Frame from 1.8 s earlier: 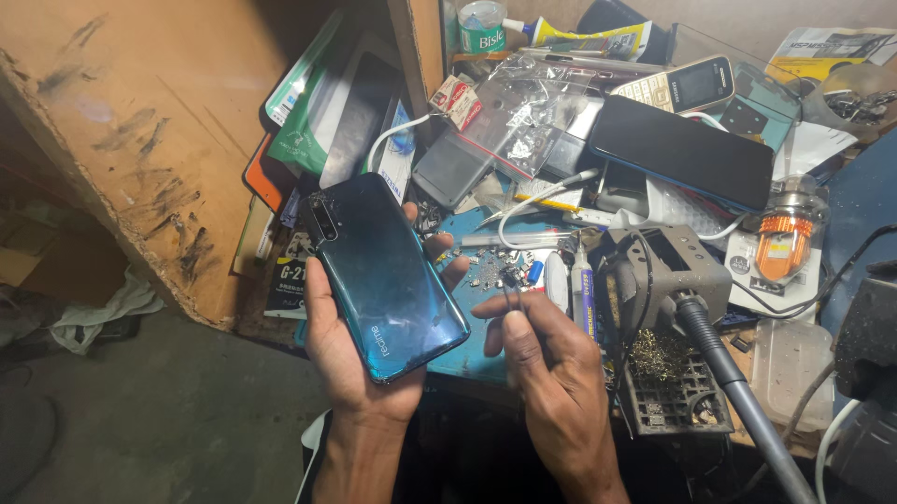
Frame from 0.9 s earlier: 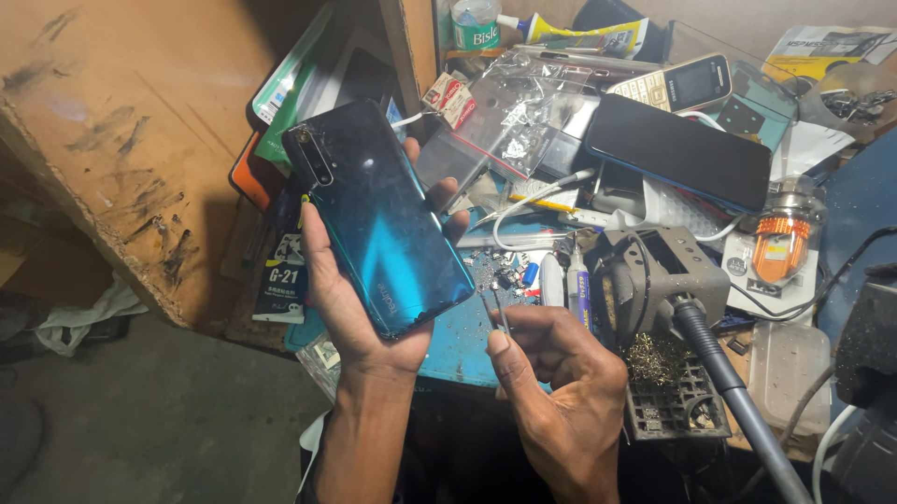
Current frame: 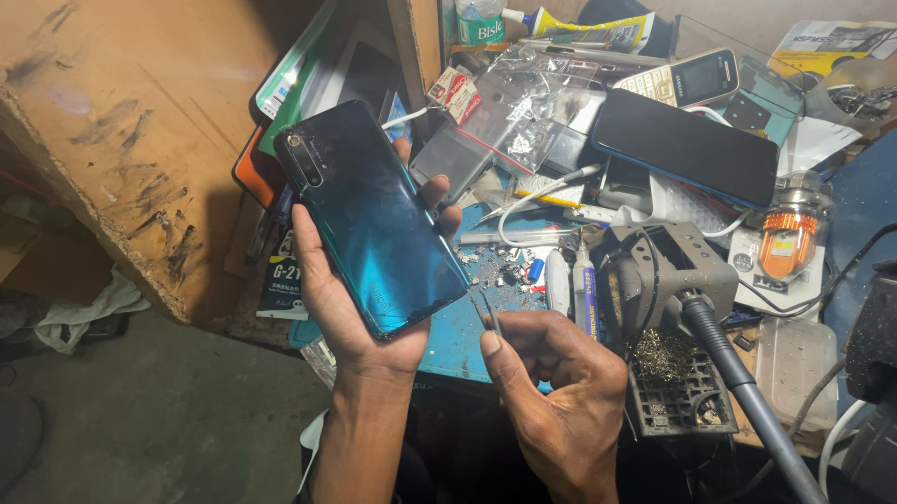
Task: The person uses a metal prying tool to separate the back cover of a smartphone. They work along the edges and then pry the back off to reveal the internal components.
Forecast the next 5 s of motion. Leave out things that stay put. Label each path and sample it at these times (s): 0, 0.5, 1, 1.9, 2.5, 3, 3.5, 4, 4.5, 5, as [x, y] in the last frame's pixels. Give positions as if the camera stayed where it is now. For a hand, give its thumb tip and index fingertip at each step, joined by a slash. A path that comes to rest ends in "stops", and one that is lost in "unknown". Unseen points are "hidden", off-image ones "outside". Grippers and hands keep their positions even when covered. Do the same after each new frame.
teal Realme smartphone with cracked back: [371, 220] [372, 216] [372, 212] [378, 213] [383, 210] [392, 211] [411, 214] [400, 219] [430, 221] [416, 213]
metal tweezers (prying tool): [493, 325] [493, 321] [487, 323] [491, 326] [495, 328] [499, 337] [499, 342] [500, 334] [513, 357] [504, 342]
left hand: [292, 205]/[366, 139] [293, 205]/[371, 136] [298, 203]/[374, 137] [305, 202]/[384, 141] [309, 197]/[396, 146] [324, 198]/[414, 153] [347, 198]/[436, 155] [333, 197]/[419, 152] [369, 197]/[461, 164] [350, 192]/[444, 157]
right hand: [488, 337]/[487, 326] [491, 334]/[490, 322] [494, 325]/[497, 298] [480, 336]/[488, 320] [492, 340]/[494, 320] [497, 347]/[501, 322] [496, 348]/[496, 326] [495, 341]/[498, 324] [509, 359]/[507, 343] [494, 343]/[505, 330]

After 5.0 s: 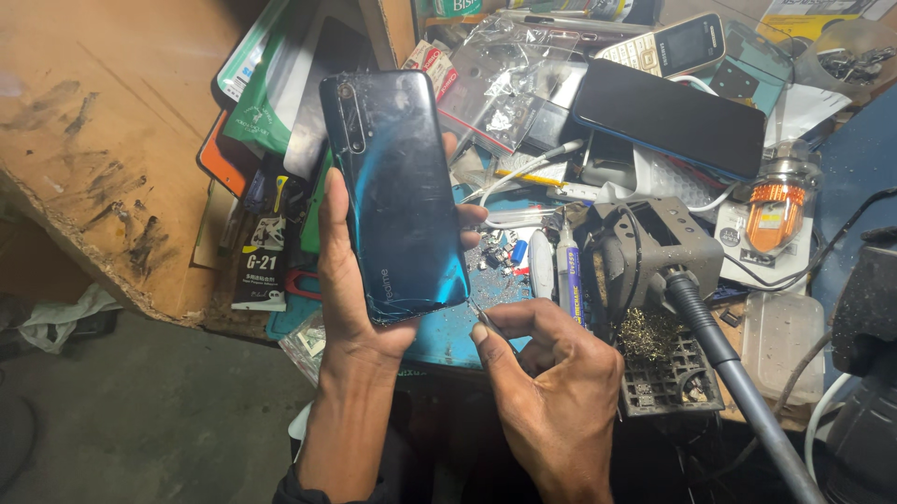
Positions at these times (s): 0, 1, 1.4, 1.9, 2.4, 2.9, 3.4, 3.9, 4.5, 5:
teal Realme smartphone with cracked back: [395, 196] [397, 219] [396, 227] [379, 217] [389, 212] [400, 212] [382, 206] [382, 206] [403, 229] [403, 229]
metal tweezers (prying tool): [491, 326] [499, 311] [487, 316] [464, 340] [464, 346] [465, 349] [474, 339] stops
left hand: [324, 175]/[423, 136] [322, 191]/[407, 151] [321, 206]/[403, 168] [310, 191]/[381, 161] [314, 185]/[405, 152] [318, 185]/[441, 160] [302, 190]/[402, 137] [305, 187]/[400, 133] [339, 200]/[429, 163] [339, 209]/[437, 164]
right hand: [480, 328]/[491, 314] [487, 317]/[495, 304] [474, 318]/[478, 300] [451, 345]/[448, 332] [452, 354]/[449, 339] [450, 355]/[448, 343] [467, 347]/[468, 339] [468, 341]/[470, 328] stops

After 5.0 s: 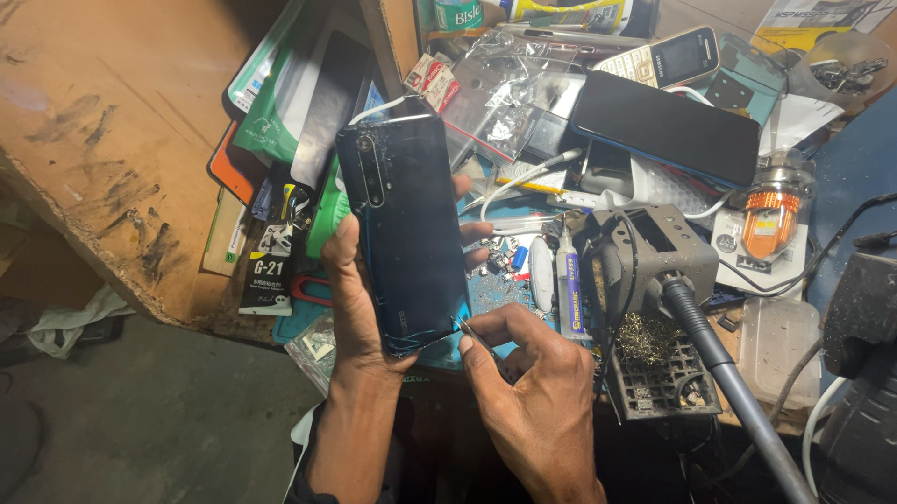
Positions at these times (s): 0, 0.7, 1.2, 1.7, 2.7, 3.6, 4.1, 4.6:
teal Realme smartphone with cracked back: [404, 235] [397, 236] [392, 239] [396, 245] [386, 241] [384, 233] stops
metal tweezers (prying tool): [479, 342] [483, 338] [486, 341] [486, 344] [486, 342] [491, 342] [490, 351] [496, 351]
left hand: [341, 216]/[437, 172] [333, 218]/[429, 170] [329, 237]/[420, 167] [339, 254]/[428, 174] [314, 233]/[409, 166] [318, 204]/[392, 155] [311, 206]/[388, 159] [309, 205]/[388, 157]

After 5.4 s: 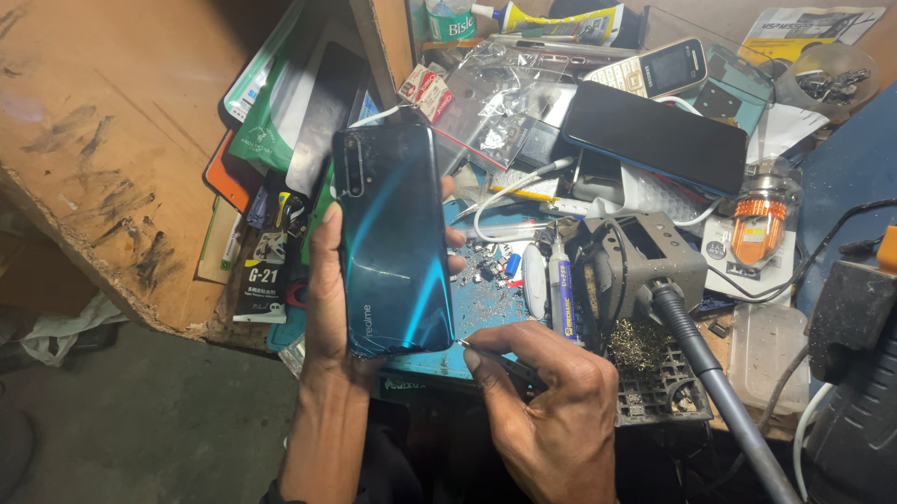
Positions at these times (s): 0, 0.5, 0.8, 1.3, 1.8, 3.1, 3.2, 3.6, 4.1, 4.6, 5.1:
metal tweezers (prying tool): [500, 363] [504, 358] [499, 355] [496, 356] [505, 346] [504, 341] [504, 341] [501, 342] [502, 349] [500, 340] [500, 339]
left hand: [327, 202]/[422, 173] [348, 195]/[445, 178] [338, 193]/[448, 176] [351, 195]/[451, 185] [339, 201]/[433, 176] [326, 197]/[427, 173] [325, 200]/[428, 175] [325, 202]/[427, 174] [325, 198]/[419, 175] [314, 213]/[409, 180] [312, 225]/[396, 181]
right hand: [476, 353]/[473, 345] [480, 347]/[483, 339] [474, 341]/[476, 336] [470, 349]/[475, 343] [460, 342]/[485, 331] [478, 335]/[488, 324] [479, 338]/[487, 324] [474, 335]/[482, 322] [477, 346]/[469, 322] [479, 336]/[480, 315] [478, 335]/[478, 317]

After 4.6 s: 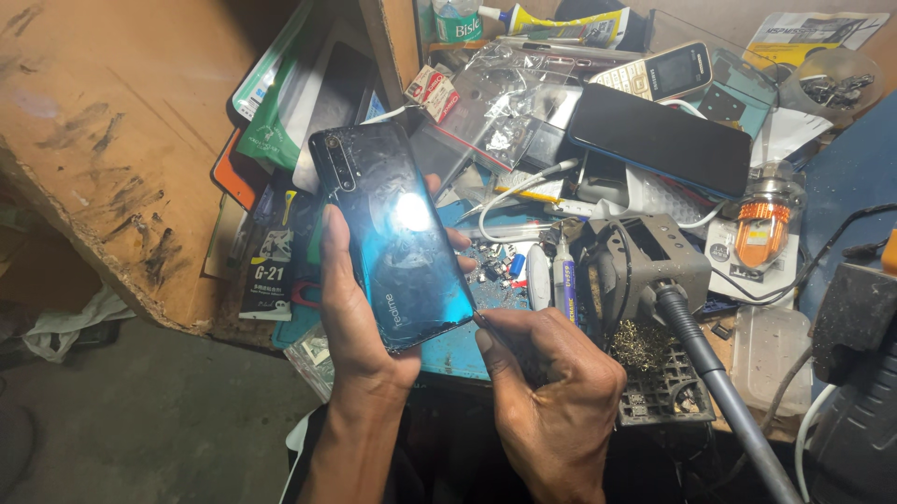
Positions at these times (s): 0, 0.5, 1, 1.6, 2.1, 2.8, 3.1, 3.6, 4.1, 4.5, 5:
teal Realme smartphone with cracked back: [392, 237] [388, 238] [385, 242] [411, 238] [403, 240] [403, 248] [406, 246] [401, 242] [397, 235] stops
metal tweezers (prying tool): [505, 339] [504, 337] [506, 336] [501, 354] [501, 347] [497, 344] [497, 344] [497, 344] [499, 348] [501, 349] [501, 359]
left hand: [321, 210]/[415, 178] [318, 223]/[401, 180] [319, 238]/[390, 183] [344, 204]/[431, 186] [337, 201]/[423, 180] [336, 213]/[417, 189] [339, 213]/[418, 187] [328, 209]/[417, 183] [326, 208]/[415, 176] [340, 206]/[422, 180] [335, 201]/[421, 182]
right hand: [483, 334]/[485, 314] [482, 333]/[483, 316] [487, 331]/[490, 314] [472, 342]/[475, 325] [476, 343]/[479, 324] [467, 340]/[468, 320] [470, 339]/[473, 321] [468, 338]/[467, 315] [465, 339]/[464, 308] [469, 346]/[460, 302] [480, 362]/[458, 292]

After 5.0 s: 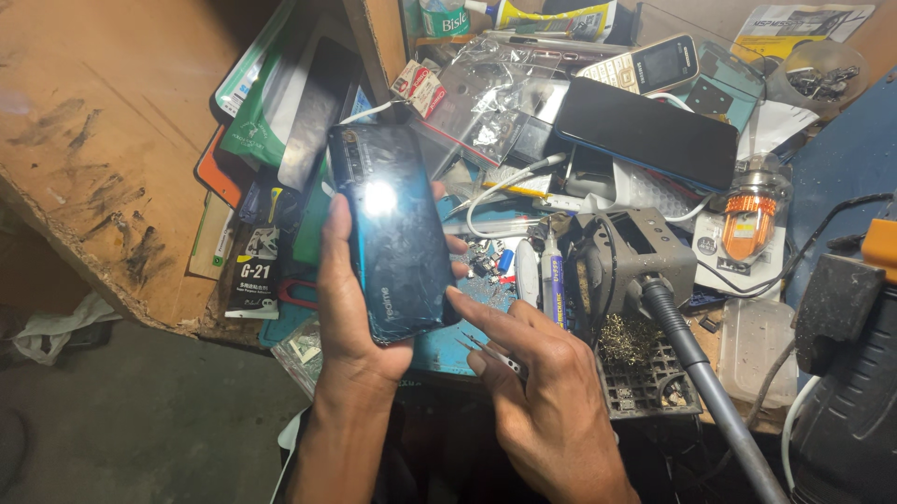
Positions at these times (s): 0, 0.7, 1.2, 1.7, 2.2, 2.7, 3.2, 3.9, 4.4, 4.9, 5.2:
teal Realme smartphone with cracked back: [394, 232] [381, 229] [385, 228] [399, 231] [380, 237] [381, 239] [376, 241] [388, 243] [386, 240] [380, 236] [376, 232]
metal tweezers (prying tool): [496, 357] [488, 352] [483, 353] [485, 353] [477, 350] [474, 353] [473, 355] [468, 362] [467, 361] [467, 356] [480, 346]
left hand: [327, 198]/[415, 179] [303, 210]/[402, 170] [313, 213]/[394, 168] [326, 214]/[415, 173] [315, 224]/[386, 179] [317, 223]/[380, 181] [313, 230]/[378, 188] [323, 225]/[398, 193] [324, 225]/[396, 186] [314, 227]/[385, 177] [300, 223]/[377, 173]
right hand: [475, 360]/[453, 290] [465, 346]/[465, 325] [461, 344]/[460, 330] [459, 338]/[470, 342] [448, 335]/[460, 331] [445, 343]/[458, 337] [441, 341]/[454, 339] [435, 346]/[447, 343] [434, 349]/[446, 346] [434, 345]/[443, 345] [448, 338]/[458, 330]

